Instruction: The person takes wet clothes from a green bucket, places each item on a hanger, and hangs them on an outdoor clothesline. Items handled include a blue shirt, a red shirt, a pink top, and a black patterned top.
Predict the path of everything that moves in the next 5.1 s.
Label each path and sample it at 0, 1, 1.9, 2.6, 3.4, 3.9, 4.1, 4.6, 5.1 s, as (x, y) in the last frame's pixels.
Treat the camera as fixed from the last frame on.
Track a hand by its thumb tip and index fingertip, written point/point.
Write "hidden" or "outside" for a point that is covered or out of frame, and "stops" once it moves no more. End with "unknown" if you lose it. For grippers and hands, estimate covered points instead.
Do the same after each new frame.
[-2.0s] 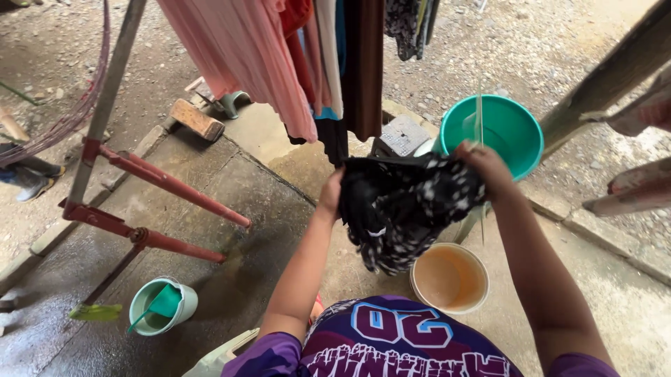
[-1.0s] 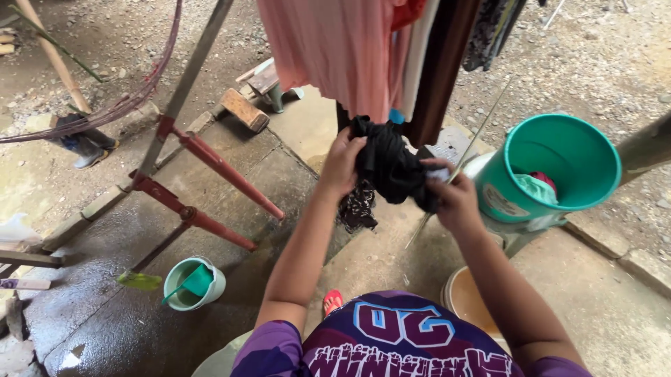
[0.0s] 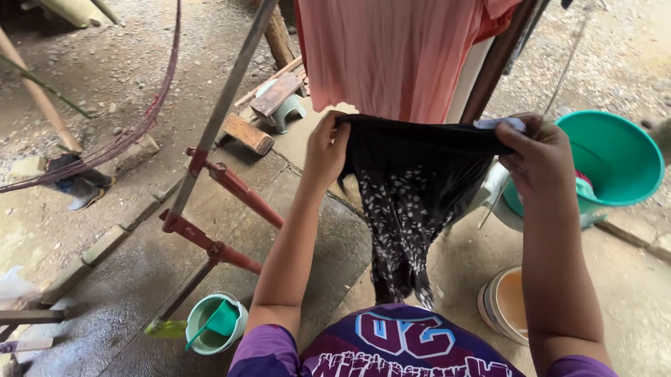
black patterned top: (409, 188) (453, 189) (472, 209) (496, 194) (483, 240) (482, 237) (488, 232) (518, 210) (475, 209)
pale green wire hanger: (540, 120) (502, 194) (557, 149) (615, 154) (520, 188) (544, 195) (556, 184) (577, 135) (579, 123)
left hand: (347, 124)/(349, 121) (485, 106)/(484, 97) (381, 156)/(378, 119) (403, 130)/(397, 114) (442, 143)/(465, 130) (492, 171)/(494, 161) (503, 169)/(494, 160) (505, 123)/(498, 118) (479, 121)/(474, 118)
right hand: (506, 130)/(510, 129) (468, 189)/(510, 160) (586, 197)/(579, 178) (635, 165)/(636, 164) (533, 188)/(520, 191) (544, 186)/(527, 191) (566, 188)/(551, 181) (626, 176)/(624, 171) (543, 236)/(536, 238)

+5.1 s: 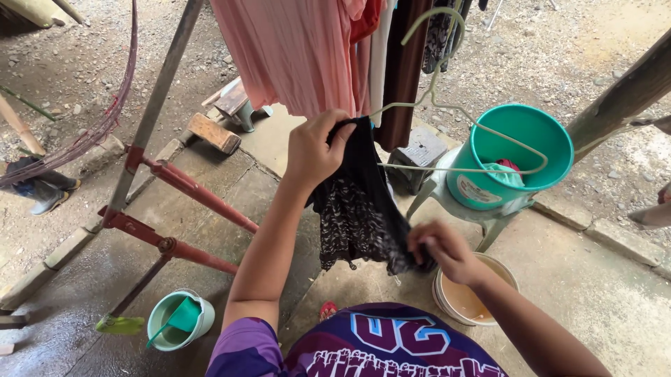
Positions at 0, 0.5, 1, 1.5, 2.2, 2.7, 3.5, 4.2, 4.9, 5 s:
black patterned top: (362, 207) (360, 215) (377, 226) (393, 230) (390, 230) (404, 221) (410, 220) (378, 210) (394, 216) (397, 220)
pale green wire hanger: (438, 126) (426, 147) (413, 156) (402, 160) (404, 161) (432, 145) (439, 144) (410, 133) (455, 143) (452, 151)
left hand: (353, 123)/(348, 120) (337, 133)/(332, 134) (335, 149)/(331, 148) (326, 160)/(326, 154) (332, 162)/(328, 156) (331, 140)/(333, 139) (333, 154)/(321, 149) (292, 179)/(278, 173) (325, 218)/(327, 207) (318, 211)/(321, 208)
right hand: (432, 234)/(427, 236) (444, 246)/(443, 224) (458, 191)/(446, 181) (497, 192)/(494, 194) (476, 199)/(490, 197) (520, 180)/(522, 175) (531, 173)/(535, 168) (469, 189)/(456, 177) (519, 201)/(513, 182) (515, 204)/(509, 184)

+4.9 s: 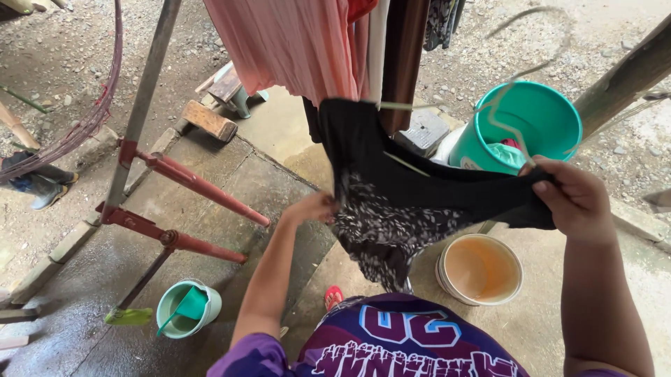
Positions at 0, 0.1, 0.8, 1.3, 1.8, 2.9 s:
black patterned top: (404, 204) (406, 207) (405, 209) (423, 220) (389, 170) outside
pale green wire hanger: (467, 126) (465, 134) (452, 135) (426, 138) (402, 27) hidden
left hand: (332, 208)/(333, 196) (324, 201)/(326, 198) (311, 192)/(298, 195) (341, 137)/(339, 131) (301, 59)/(291, 57) outside
right hand: (538, 184)/(532, 165) (534, 188)/(527, 167) (525, 187)/(523, 167) (503, 178)/(498, 160) (497, 54)/(500, 47) outside

